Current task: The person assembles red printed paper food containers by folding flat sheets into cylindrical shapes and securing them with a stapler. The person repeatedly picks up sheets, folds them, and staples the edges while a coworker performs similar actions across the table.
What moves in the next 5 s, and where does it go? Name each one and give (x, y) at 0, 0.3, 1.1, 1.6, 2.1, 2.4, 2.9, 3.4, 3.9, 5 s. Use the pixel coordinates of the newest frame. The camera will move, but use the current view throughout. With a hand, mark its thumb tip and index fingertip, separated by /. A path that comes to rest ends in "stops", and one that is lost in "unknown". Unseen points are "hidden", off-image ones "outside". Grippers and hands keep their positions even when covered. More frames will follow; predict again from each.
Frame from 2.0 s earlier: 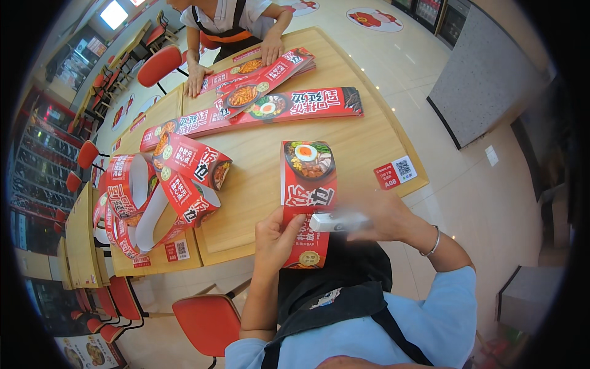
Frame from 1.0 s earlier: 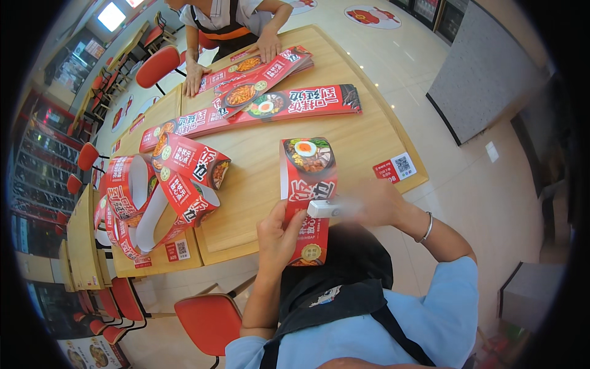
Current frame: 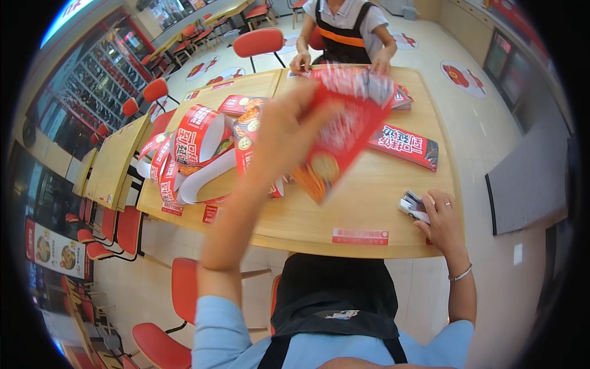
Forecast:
white and metal stapler: (416, 208) (418, 209) (433, 212) stops
red printed paper sleeve: (339, 127) (228, 28) (181, 131) (365, 85) stops
red printed paper sleeve: hidden hidden (351, 128) (347, 127) (360, 156) (365, 188) (357, 266) (364, 232) (399, 216) (378, 207)
left hand: (339, 110)/(332, 95) (221, 37)/(219, 28) (213, 158)/(207, 127) (341, 257)/(354, 228) (367, 165)/(374, 160) (365, 196)/(376, 189) (267, 173)/(276, 177) (342, 225)/(343, 211) (366, 255)/(360, 218) (370, 221)/(376, 205)
right hand: (420, 223)/(427, 198) (425, 213)/(431, 192) (424, 167)/(427, 155) (424, 160)/(428, 157) (413, 252)/(417, 246) (418, 228)/(420, 218) (452, 234)/(447, 223) (435, 214)/(446, 201) (392, 248)/(389, 238) (390, 225)/(397, 226)

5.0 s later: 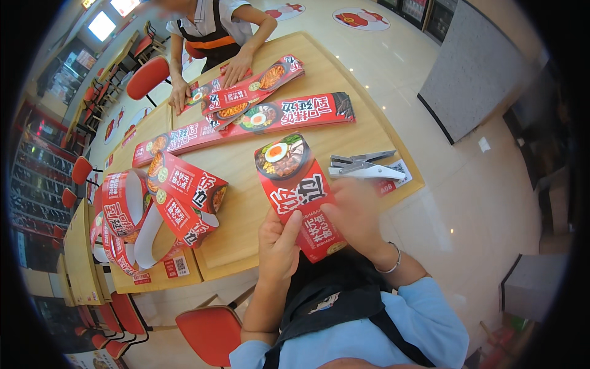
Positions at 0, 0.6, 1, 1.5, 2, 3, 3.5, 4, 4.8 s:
white and metal stapler: (363, 166) (363, 166) (363, 166) (363, 166) (363, 166) (363, 166) (359, 167) (376, 183) (346, 219)
red printed paper sleeve: (300, 196) (301, 195) (302, 195) (310, 195) (316, 193) (317, 192) (303, 192) (299, 191) (319, 197)
left hand: (297, 213)/(297, 194) (295, 211)/(301, 197) (295, 210)/(301, 196) (294, 207)/(304, 196) (309, 212)/(313, 199) (306, 214)/(311, 201) (298, 210)/(296, 200) (297, 207)/(296, 197) (312, 216)/(307, 210)
right hand: (322, 206)/(331, 203) (324, 205)/(335, 206) (324, 205)/(336, 206) (326, 208)/(332, 205) (330, 204)/(336, 203) (330, 201)/(329, 192) (356, 179)/(363, 152) (380, 203)/(375, 167) (364, 220)/(353, 195)

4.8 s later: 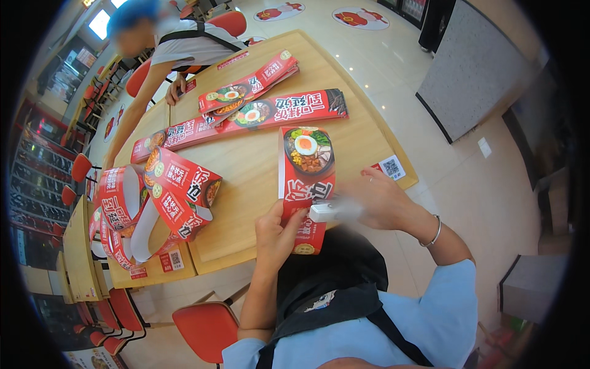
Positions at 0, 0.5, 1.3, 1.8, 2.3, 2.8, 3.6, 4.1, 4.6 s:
white and metal stapler: (336, 212) (327, 214) (312, 220) (319, 185) (310, 184) (350, 163) stops
red printed paper sleeve: (308, 190) (307, 191) (306, 177) (238, 140) (64, 149) (97, 188) (109, 166) stops
red printed paper sleeve: hidden hidden hidden hidden hidden (239, 119) (246, 116) (252, 136) (308, 178)
left hand: (303, 210)/(298, 203) (301, 210)/(294, 200) (311, 200)/(303, 184) (226, 156)/(205, 133) (74, 166)/(68, 155) (97, 206)/(86, 189) (247, 243)/(247, 211) (270, 137)/(275, 128) (196, 171)/(203, 158)
right hand: (356, 215)/(344, 189) (340, 225)/(339, 193) (345, 203)/(344, 175) (356, 179)/(346, 152) (358, 172)/(350, 149) (332, 124)/(324, 100) (334, 118)/(330, 111) (371, 178)/(370, 175) (427, 164)/(424, 154)

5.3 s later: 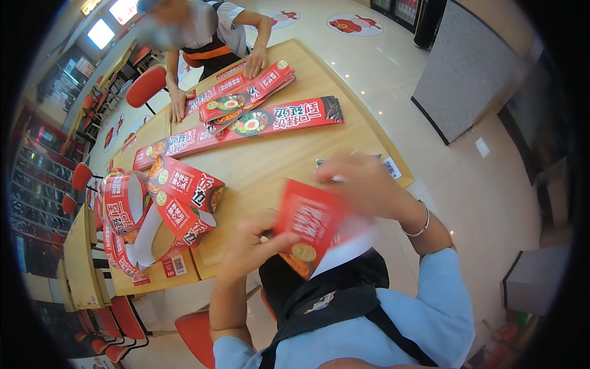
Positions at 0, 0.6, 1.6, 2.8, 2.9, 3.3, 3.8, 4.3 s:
red printed paper sleeve: (318, 228) (317, 186) (299, 191) (300, 190) (301, 190) (301, 191) (304, 190) (295, 192)
left hand: (295, 238)/(290, 233) (301, 231)/(287, 211) (293, 203)/(295, 186) (288, 201)/(296, 188) (290, 201)/(297, 189) (294, 203)/(299, 189) (303, 205)/(305, 192) (288, 204)/(288, 196)
right hand: (328, 187)/(324, 176) (321, 218)/(318, 206) (314, 206)/(315, 195) (316, 199)/(322, 195) (317, 199)/(323, 195) (317, 200)/(323, 197) (319, 198)/(328, 195) (350, 184)/(353, 155)

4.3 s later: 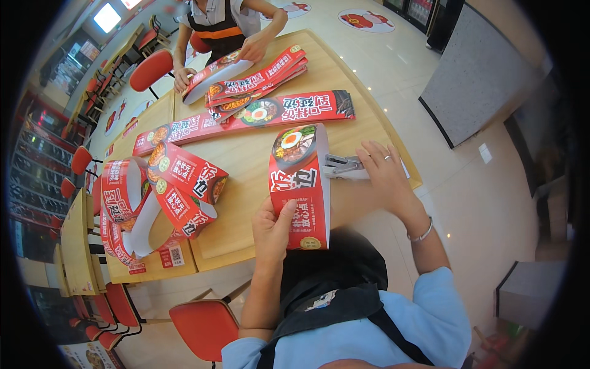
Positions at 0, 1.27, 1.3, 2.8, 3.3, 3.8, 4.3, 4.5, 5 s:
white and metal stapler: (352, 167) (344, 210) (344, 210) (341, 217) (342, 216) (339, 217) (337, 222) (332, 222) (331, 224)
red printed paper sleeve: (300, 187) (301, 185) (300, 185) (298, 189) (302, 191) (306, 193) (313, 195) stops
left hand: (293, 200)/(293, 191) (297, 208)/(294, 202) (297, 208)/(295, 203) (288, 210)/(288, 205) (290, 211)/(288, 208) (294, 214)/(293, 210) (302, 215)/(301, 211) stops
right hand: (357, 181)/(362, 152) (366, 213)/(357, 189) (365, 214)/(355, 189) (365, 219)/(354, 193) (366, 220)/(355, 195) (361, 223)/(352, 197) (356, 230)/(346, 200) (344, 238)/(343, 201) (342, 238)/(347, 207)

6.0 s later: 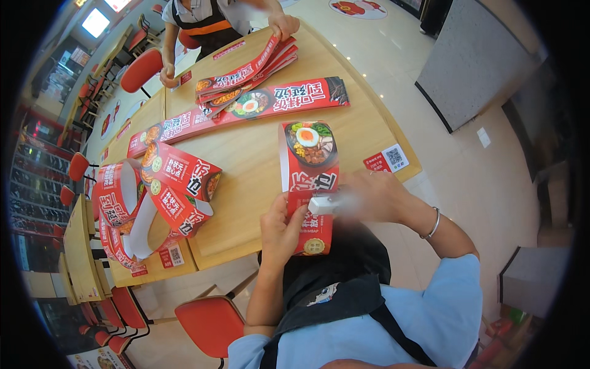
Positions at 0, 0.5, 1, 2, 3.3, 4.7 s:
white and metal stapler: (333, 204) (345, 154) (353, 154) (365, 153) stops
red printed paper sleeve: (310, 186) (188, 141) (60, 154) (86, 161) stops
red printed paper sleeve: hidden hidden (232, 108) (238, 108) (304, 170) (338, 244)
left hand: (305, 205)/(301, 193) (180, 133)/(169, 121) (64, 190)/(61, 183) (307, 221)/(308, 192) (174, 183)/(181, 167) (300, 242)/(289, 200)
right hand: (347, 212)/(346, 180) (356, 167)/(350, 136) (351, 144)/(347, 125) (326, 106)/(329, 101) (423, 151)/(421, 145) (340, 234)/(344, 221)

